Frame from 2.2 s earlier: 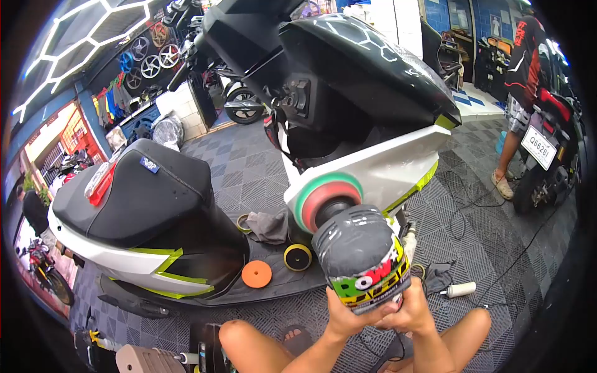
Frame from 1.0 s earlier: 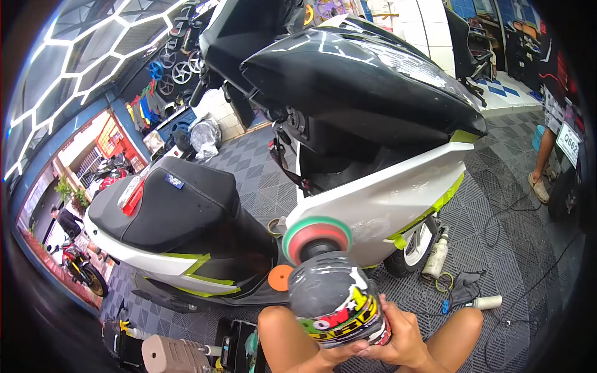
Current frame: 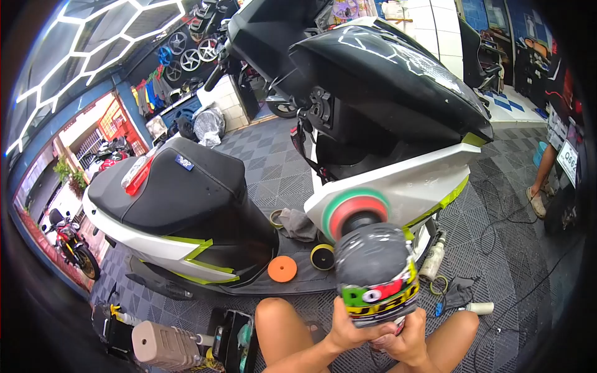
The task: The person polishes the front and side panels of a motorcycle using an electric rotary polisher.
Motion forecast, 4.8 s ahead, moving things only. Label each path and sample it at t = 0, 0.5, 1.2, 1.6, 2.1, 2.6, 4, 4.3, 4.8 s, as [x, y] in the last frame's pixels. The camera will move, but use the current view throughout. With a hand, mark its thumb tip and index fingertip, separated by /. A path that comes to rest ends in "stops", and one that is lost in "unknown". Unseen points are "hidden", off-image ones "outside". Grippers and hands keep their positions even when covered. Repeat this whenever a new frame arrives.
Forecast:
sticker-covered electric rotary polisher: [372, 259] [355, 266] [358, 259] [358, 259] [339, 273] [341, 279] [385, 270] [343, 281] [348, 275]
left hand: [392, 326]/[387, 286] [385, 327]/[375, 283] [376, 326]/[373, 287] [373, 327]/[369, 284] [354, 329]/[376, 288] [358, 332]/[377, 277] [384, 320]/[391, 281] [361, 333]/[381, 281] [351, 329]/[382, 286]
right hand: [369, 339]/[385, 301] [363, 340]/[383, 298] [354, 336]/[373, 299] [348, 336]/[374, 292] [350, 335]/[377, 291] [358, 331]/[383, 285] [382, 326]/[402, 279] [356, 331]/[383, 289] [350, 327]/[384, 281]

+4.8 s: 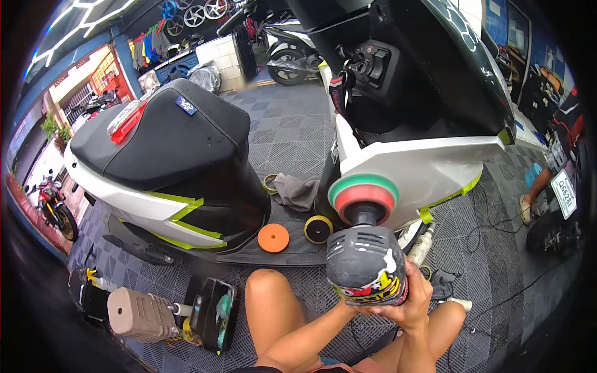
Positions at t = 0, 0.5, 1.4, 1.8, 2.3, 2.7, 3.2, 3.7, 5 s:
sticker-covered electric rotary polisher: [366, 252] [365, 257] [375, 260] [384, 251] [409, 240] [407, 243] [408, 246] [400, 248] [400, 250]
left hand: [370, 311]/[397, 267] [367, 309]/[399, 270] [407, 309]/[413, 263] [424, 311]/[421, 260] [429, 302]/[413, 259] [422, 299]/[408, 259] [435, 299]/[416, 258] [429, 299]/[409, 256] [432, 303]/[419, 259]
right hand: [365, 309]/[401, 261] [365, 311]/[399, 263] [390, 314]/[413, 269] [401, 317]/[421, 268] [408, 310]/[414, 264] [411, 304]/[415, 263] [410, 303]/[415, 263] [405, 305]/[413, 263] [401, 305]/[412, 263]

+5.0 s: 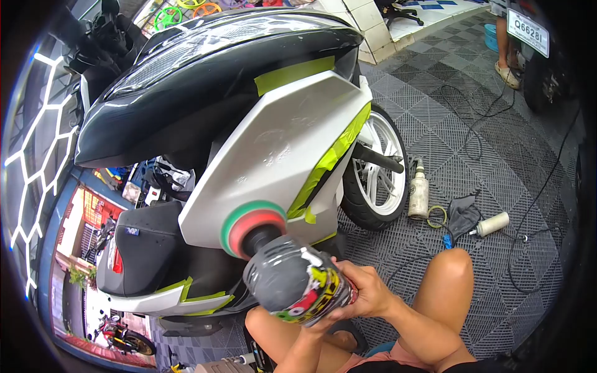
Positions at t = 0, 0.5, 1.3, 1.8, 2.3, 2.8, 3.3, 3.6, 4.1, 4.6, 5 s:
sticker-covered electric rotary polisher: [287, 269] [282, 278] [281, 284] [302, 260] [293, 278] [312, 285] [334, 273] [330, 287] [335, 277] [319, 285] [303, 292]
left hand: [336, 317]/[328, 261] [315, 323]/[320, 264] [327, 311]/[317, 260] [339, 298]/[321, 263] [338, 308]/[329, 265] [359, 316]/[340, 284] [376, 303]/[356, 279] [385, 307]/[372, 287] [390, 290]/[377, 270] [368, 321]/[319, 285] [340, 332]/[293, 296]
right hand: [327, 316]/[332, 264] [315, 321]/[323, 271] [317, 316]/[320, 269] [328, 309]/[328, 261] [325, 315]/[328, 269] [346, 321]/[340, 286] [369, 310]/[354, 284] [372, 318]/[356, 280] [386, 313]/[368, 275] [345, 336]/[325, 311] [327, 338]/[310, 313]

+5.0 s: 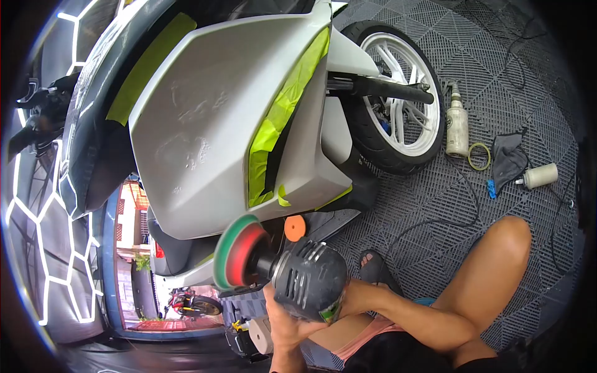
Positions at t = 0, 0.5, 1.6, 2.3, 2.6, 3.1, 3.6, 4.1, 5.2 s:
sticker-covered electric rotary polisher: [297, 274] [281, 269] [280, 270] [275, 271] [291, 254] [275, 266] [286, 242] [247, 263] [257, 274]
left hand: [337, 317]/[285, 279] [327, 310]/[270, 272] [327, 313]/[259, 272] [324, 314]/[257, 274] [327, 305]/[277, 258] [319, 309]/[270, 270] [325, 298]/[271, 251] [300, 332]/[277, 252] [292, 322]/[272, 253]
right hand: [318, 326]/[302, 297] [310, 320]/[298, 298] [310, 325]/[294, 302] [311, 326]/[296, 307] [312, 327]/[297, 304] [310, 323]/[297, 301] [314, 325]/[301, 296] [294, 318]/[296, 264] [303, 317]/[305, 256]

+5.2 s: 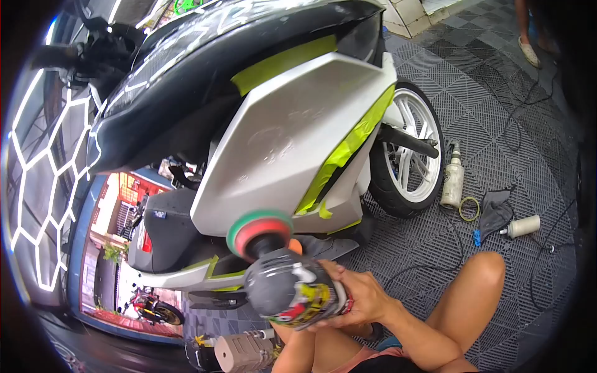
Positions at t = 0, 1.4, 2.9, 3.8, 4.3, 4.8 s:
sticker-covered electric rotary polisher: [286, 278] [338, 264] [295, 261] [268, 264] [293, 245] [289, 263]
left hand: [322, 323]/[309, 258] [343, 302]/[340, 263] [313, 316]/[295, 265] [285, 336]/[283, 279] [300, 332]/[285, 266] [315, 323]/[316, 278]
right hand: [321, 324]/[328, 268] [336, 305]/[349, 266] [316, 311]/[313, 268] [288, 327]/[298, 278] [305, 316]/[329, 271] [302, 321]/[308, 274]

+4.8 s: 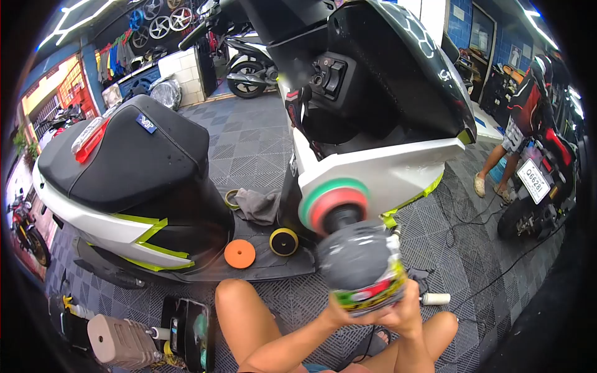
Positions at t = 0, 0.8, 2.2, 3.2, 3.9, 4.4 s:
sticker-covered electric rotary polisher: [356, 254] [368, 266] [343, 267] [371, 274] [337, 295] [333, 289]
left hand: [383, 309]/[382, 270] [396, 306]/[397, 269] [378, 297]/[377, 263] [374, 312]/[375, 283] [320, 330]/[349, 297] [315, 314]/[344, 293]
right hand: [360, 313]/[382, 264] [374, 305]/[394, 270] [354, 308]/[372, 267] [363, 305]/[377, 285] [324, 339]/[345, 311] [323, 329]/[351, 296]

